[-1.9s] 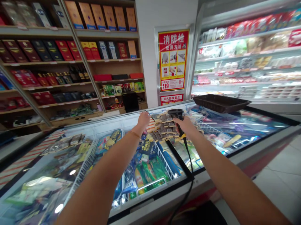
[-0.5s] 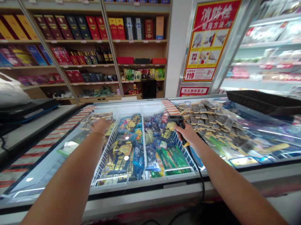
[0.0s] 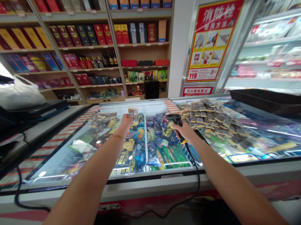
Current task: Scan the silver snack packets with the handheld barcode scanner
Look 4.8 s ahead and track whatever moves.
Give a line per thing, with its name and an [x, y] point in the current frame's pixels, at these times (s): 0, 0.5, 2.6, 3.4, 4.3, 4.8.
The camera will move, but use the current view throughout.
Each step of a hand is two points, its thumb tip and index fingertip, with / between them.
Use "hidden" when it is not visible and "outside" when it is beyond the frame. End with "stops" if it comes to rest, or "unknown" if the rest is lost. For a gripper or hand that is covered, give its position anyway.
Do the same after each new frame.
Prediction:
black handheld barcode scanner: [176, 121] [172, 123] [247, 109] [180, 113] [175, 122] [171, 124]
silver snack packet: [133, 115] [148, 115] hidden hidden hidden hidden
left hand: [131, 116]/[131, 116] [146, 118]/[146, 116] unknown
right hand: [170, 125]/[174, 125] [167, 128]/[171, 128] [236, 111]/[242, 113] [174, 115]/[179, 117] [169, 125]/[173, 125] [166, 127]/[170, 128]

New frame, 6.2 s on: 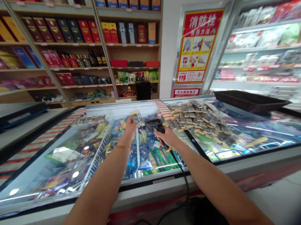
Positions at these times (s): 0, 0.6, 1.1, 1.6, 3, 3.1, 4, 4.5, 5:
black handheld barcode scanner: [157, 127] [203, 108] [219, 106] [184, 109] [159, 123] [160, 123] [154, 126] [152, 128] [163, 121]
silver snack packet: [137, 118] [170, 104] [191, 98] hidden hidden hidden hidden hidden hidden
silver snack packet: hidden hidden hidden hidden hidden hidden [135, 119] [134, 120] [157, 120]
left hand: [137, 120]/[136, 119] [170, 105]/[169, 103] [192, 98]/[193, 94] [139, 113]/[140, 111] [101, 135]/[94, 131] [106, 136]/[100, 133] [134, 121]/[134, 119] [133, 122]/[134, 119] unknown
right hand: [154, 133]/[157, 132] [196, 110]/[199, 112] [211, 107]/[216, 109] [177, 112]/[181, 113] [153, 127]/[157, 127] [155, 127]/[159, 126] [152, 132]/[155, 131] [150, 135]/[153, 134] [159, 126]/[162, 126]

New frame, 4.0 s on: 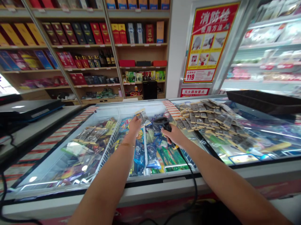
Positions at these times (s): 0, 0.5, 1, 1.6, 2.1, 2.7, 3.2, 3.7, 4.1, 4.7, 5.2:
black handheld barcode scanner: [164, 124] [161, 127] [172, 120] [237, 122] [224, 123] [163, 119] [162, 125] [154, 130] [151, 132] [151, 132] [173, 123]
silver snack packet: [143, 117] [143, 119] [166, 119] [199, 120] hidden hidden hidden hidden hidden hidden hidden
silver snack packet: hidden hidden hidden hidden hidden hidden [112, 130] [127, 122] [127, 123] [129, 123] [143, 120]
right hand: [161, 131]/[164, 130] [159, 134]/[162, 133] [168, 125]/[172, 125] [228, 126]/[234, 127] [214, 127]/[221, 128] [158, 123]/[161, 123] [156, 130]/[160, 129] [150, 135]/[154, 134] [147, 140]/[150, 139] [146, 140]/[150, 139] [168, 130]/[171, 130]

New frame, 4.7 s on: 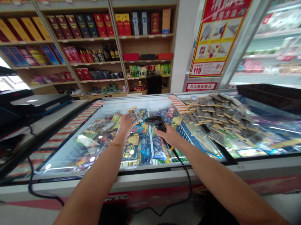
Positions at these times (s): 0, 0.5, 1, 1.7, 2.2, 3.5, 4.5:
black handheld barcode scanner: [158, 124] [180, 115] [242, 114] [164, 112] [163, 118] [156, 122] [219, 116]
silver snack packet: [135, 116] [149, 113] [214, 125] hidden hidden hidden hidden
silver snack packet: hidden hidden hidden hidden hidden [137, 113] [182, 115]
left hand: [133, 117]/[130, 116] [149, 115]/[145, 114] [213, 121]/[206, 119] [108, 120]/[102, 119] unknown
right hand: [153, 131]/[157, 130] [175, 122]/[178, 122] [233, 119]/[239, 121] [158, 116]/[164, 116] [158, 121]/[162, 122] [151, 129]/[155, 128] [211, 121]/[215, 122]

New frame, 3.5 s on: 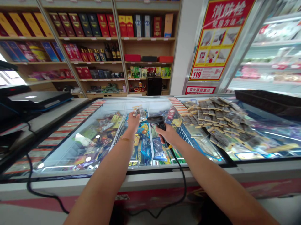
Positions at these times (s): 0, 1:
black handheld barcode scanner: [159, 123] [221, 119]
silver snack packet: [139, 113] [184, 117]
left hand: [139, 115]/[137, 113] [187, 116]/[183, 115]
right hand: [154, 129]/[158, 129] [213, 123]/[217, 125]

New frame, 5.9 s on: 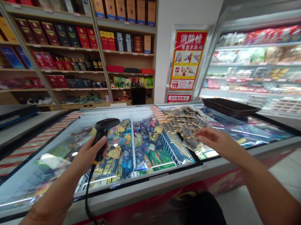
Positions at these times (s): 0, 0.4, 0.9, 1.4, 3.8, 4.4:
black handheld barcode scanner: [103, 131] [105, 124] [95, 125] [109, 126] [85, 123] [112, 128]
silver snack packet: hidden hidden [161, 116] [128, 117] [109, 124] [89, 121]
left hand: [108, 138]/[106, 145] [109, 130]/[107, 134] [103, 129]/[98, 131] [113, 130]/[111, 133] [91, 123]/[90, 129] [114, 131]/[112, 136]
right hand: [196, 133]/[196, 131] [180, 130]/[189, 130] [161, 123]/[167, 119] [128, 114]/[131, 116] [109, 123]/[110, 121] [186, 141]/[190, 136]

